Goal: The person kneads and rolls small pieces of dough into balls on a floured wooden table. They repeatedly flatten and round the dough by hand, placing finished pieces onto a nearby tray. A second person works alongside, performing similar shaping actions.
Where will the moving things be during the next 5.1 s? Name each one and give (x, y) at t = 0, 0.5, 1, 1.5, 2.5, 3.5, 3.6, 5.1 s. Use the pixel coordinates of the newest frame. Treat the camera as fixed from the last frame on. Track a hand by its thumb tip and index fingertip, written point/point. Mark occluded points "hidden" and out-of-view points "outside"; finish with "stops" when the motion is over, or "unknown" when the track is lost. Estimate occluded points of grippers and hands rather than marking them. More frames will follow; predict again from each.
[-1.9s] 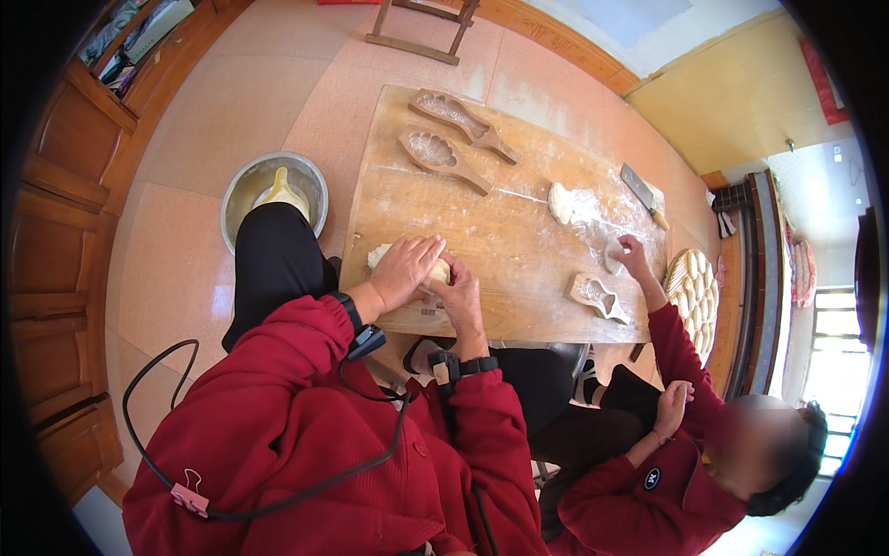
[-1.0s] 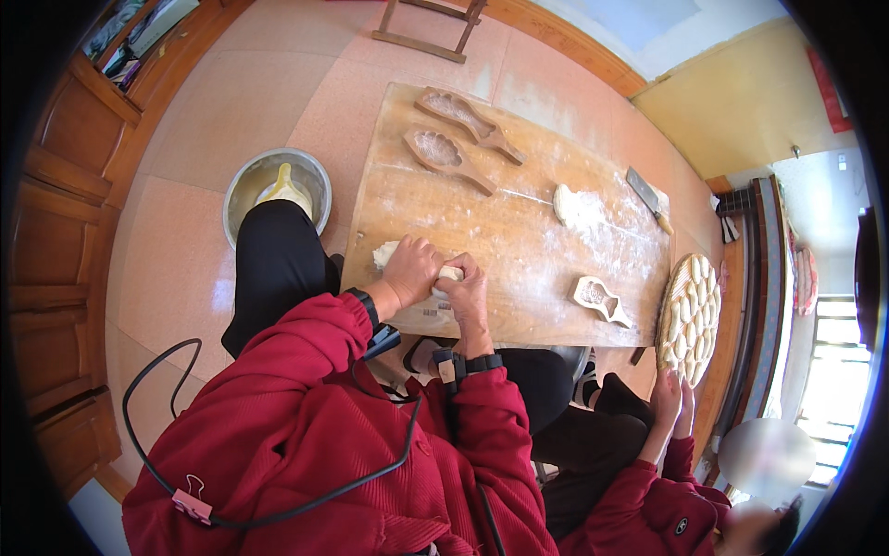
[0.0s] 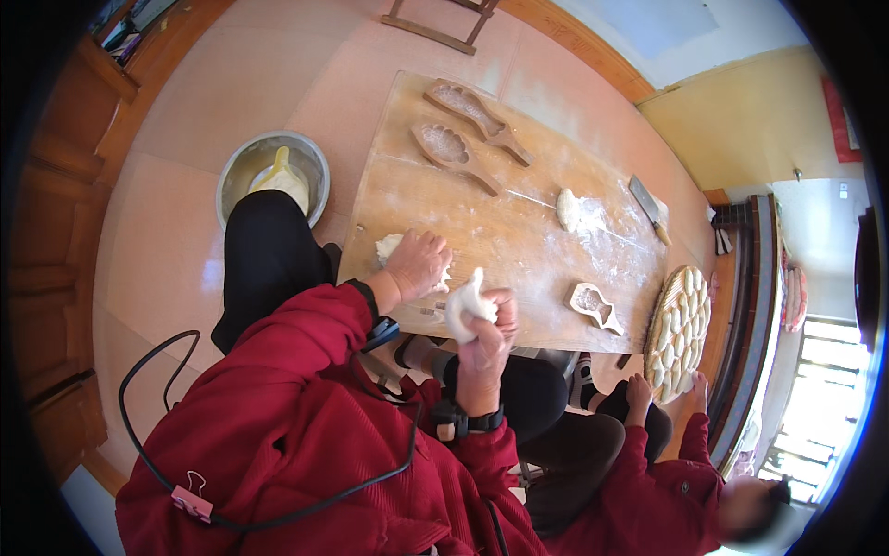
white dough lump: (408, 259) (423, 265) (427, 254) (432, 257) (424, 273) (457, 223) (456, 222) (439, 271)
white dough piece: (469, 306) (456, 218) (456, 218) (456, 218) (452, 219) (609, 312) (612, 323) hidden
left hand: (441, 282)/(439, 262) (420, 287)/(434, 243) (434, 267)/(439, 240) (437, 283)/(446, 242) (439, 272)/(439, 255) (456, 217)/(465, 190) (451, 222)/(463, 193) (420, 230)/(447, 264)
right hand: (467, 313)/(479, 297) (483, 221)/(481, 205) (435, 271)/(445, 250) (435, 269)/(443, 271) (453, 226)/(460, 204) (601, 311)/(614, 284) (613, 321)/(624, 299) (448, 261)/(448, 254)

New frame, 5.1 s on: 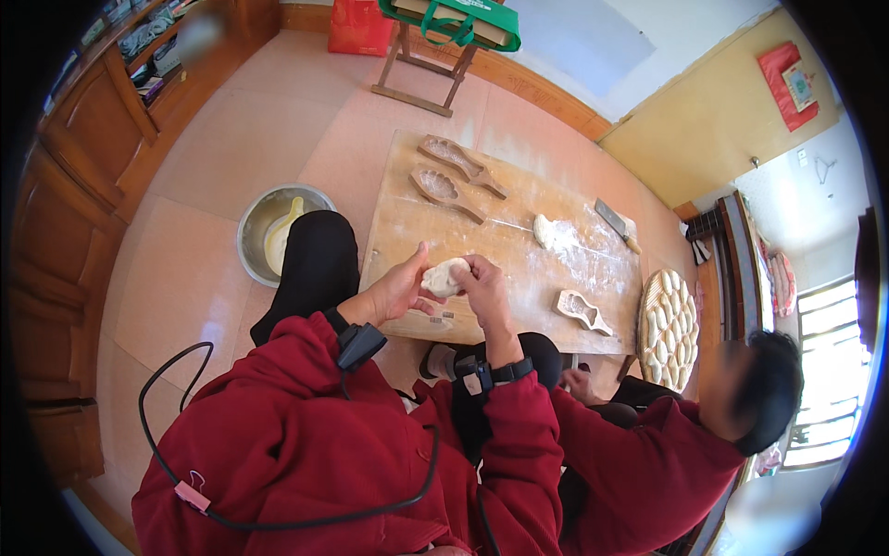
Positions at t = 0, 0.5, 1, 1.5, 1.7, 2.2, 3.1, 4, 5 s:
left hand: (426, 245)/(450, 273) (430, 256)/(447, 263) (435, 273)/(439, 252) (441, 275)/(434, 249) (437, 279)/(436, 253) (422, 274)/(438, 252) (441, 291)/(437, 261) (419, 253)/(441, 261) (426, 265)/(437, 272)
right hand: (451, 264)/(450, 262) (476, 256)/(461, 261) (456, 261)/(441, 260) (451, 271)/(456, 249) (444, 279)/(452, 253) (453, 274)/(455, 253) (454, 273)/(455, 268) (471, 267)/(468, 259) (475, 263)/(467, 264)

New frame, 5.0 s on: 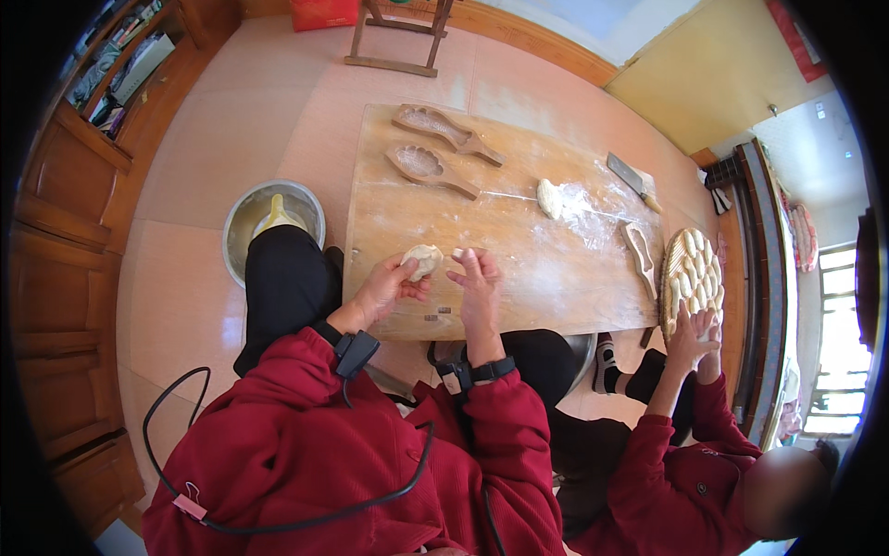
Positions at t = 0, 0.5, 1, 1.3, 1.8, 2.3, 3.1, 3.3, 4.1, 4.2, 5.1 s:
white dough lump: (421, 261) (417, 266) (416, 266) (424, 290) (418, 265) (418, 270) (417, 277) (421, 270) (433, 286) (437, 277) (434, 278)
left hand: (413, 257)/(428, 262) (425, 278)/(413, 246) (417, 277)/(413, 258) (418, 290)/(424, 280) (416, 269)/(417, 256) (408, 291)/(420, 274) (407, 276)/(404, 244) (408, 275)/(411, 246) (428, 304)/(432, 268) (430, 291)/(418, 254) (428, 292)/(434, 257)
right hand: (468, 250)/(460, 251) (427, 270)/(429, 263) (422, 270)/(430, 259) (428, 291)/(434, 285) (472, 273)/(470, 272) (411, 273)/(419, 251) (427, 261)/(447, 240) (436, 242)/(453, 222) (442, 264)/(457, 243) (449, 250)/(465, 229) (440, 255)/(450, 236)

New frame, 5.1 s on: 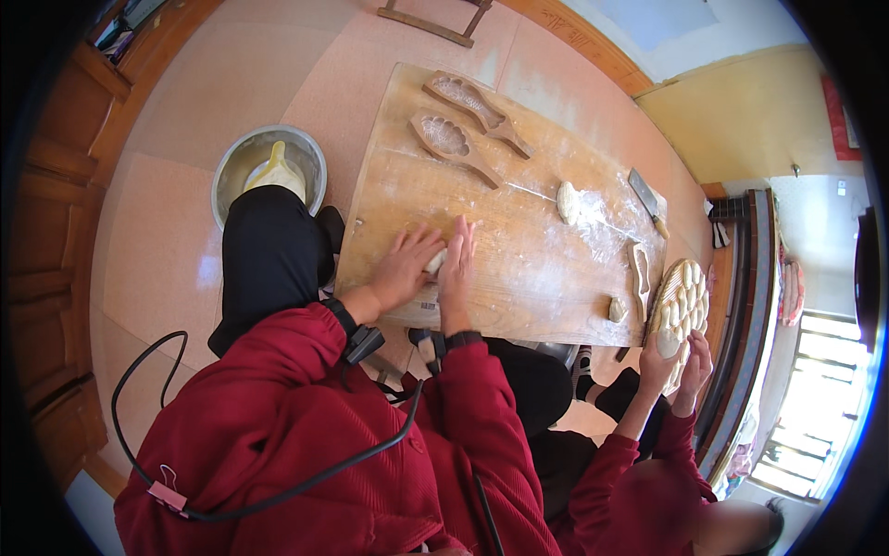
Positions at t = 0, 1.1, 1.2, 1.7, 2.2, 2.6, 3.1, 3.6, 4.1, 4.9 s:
white dough lump: (436, 261) (396, 212) (389, 209) (395, 206) (412, 235) (423, 253) (419, 256) (424, 255) (426, 255) (419, 248)
left hand: (428, 275)/(440, 241) (392, 217)/(394, 194) (390, 208)/(393, 191) (384, 203)/(417, 207) (411, 268)/(433, 249) (413, 261)/(427, 226) (414, 265)/(418, 224) (413, 257)/(421, 220) (417, 262)/(427, 225) (415, 262)/(419, 223)
right hand: (447, 239)/(460, 220) (450, 267)/(474, 243) (408, 291)/(412, 254) (381, 310)/(381, 288) (426, 238)/(433, 224) (437, 223)/(446, 206) (440, 218)/(447, 200) (441, 222)/(448, 203) (442, 224)/(448, 207) (437, 221)/(456, 203)

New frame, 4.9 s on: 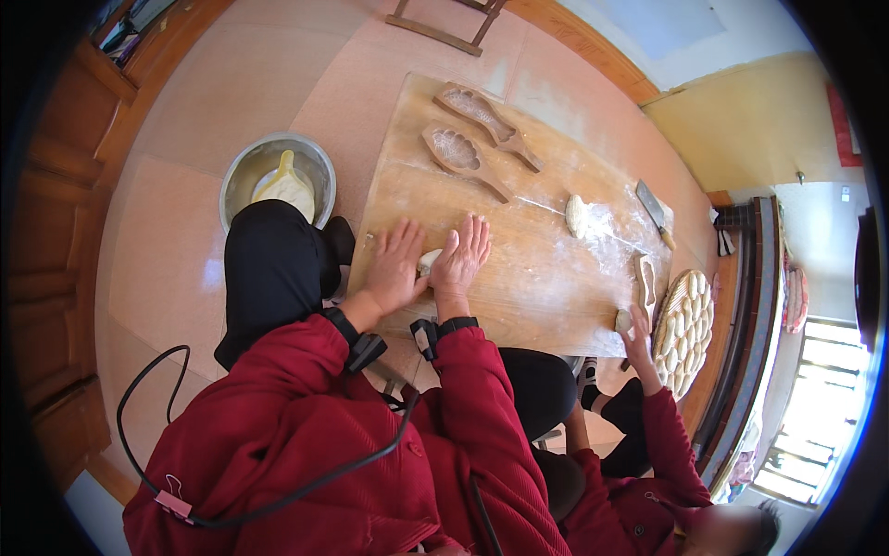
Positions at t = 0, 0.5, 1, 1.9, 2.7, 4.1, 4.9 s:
left hand: (425, 275)/(430, 236) (426, 278)/(430, 239) (425, 280)/(437, 244) (436, 296)/(449, 265) (426, 279)/(436, 245) (424, 273)/(429, 235) (432, 288)/(441, 250)
right hand: (448, 234)/(466, 216) (451, 234)/(471, 217) (452, 244)/(467, 226) (452, 259)/(467, 239) (458, 242)/(476, 223) (450, 232)/(471, 215) (448, 253)/(461, 233)

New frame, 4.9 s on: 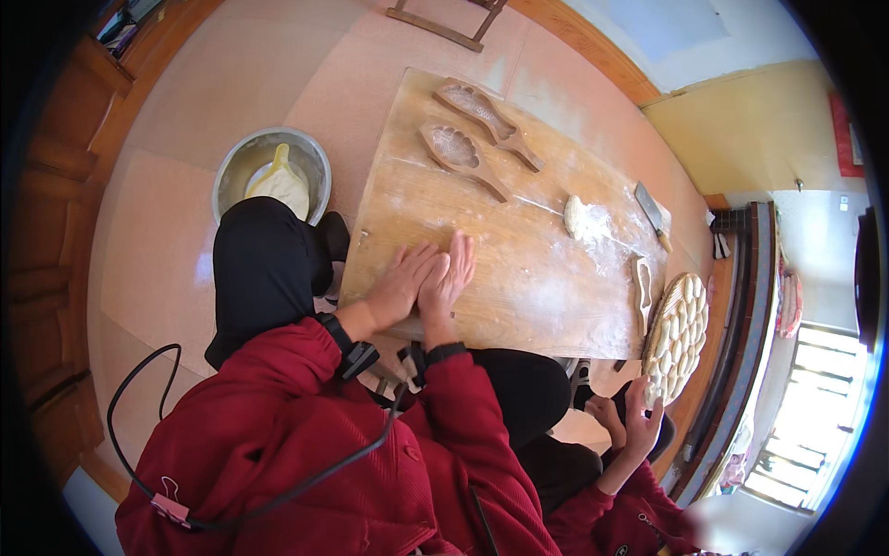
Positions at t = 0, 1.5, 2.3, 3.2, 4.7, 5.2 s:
left hand: (427, 287)/(437, 249) (425, 289)/(436, 256) (427, 280)/(433, 241) (422, 275)/(430, 234) (422, 272)/(425, 234) (420, 278)/(429, 242)
right hand: (444, 252)/(458, 231) (441, 256)/(457, 237) (457, 236)/(456, 215) (459, 226)/(471, 211) (451, 229)/(472, 214) (440, 239)/(457, 221)

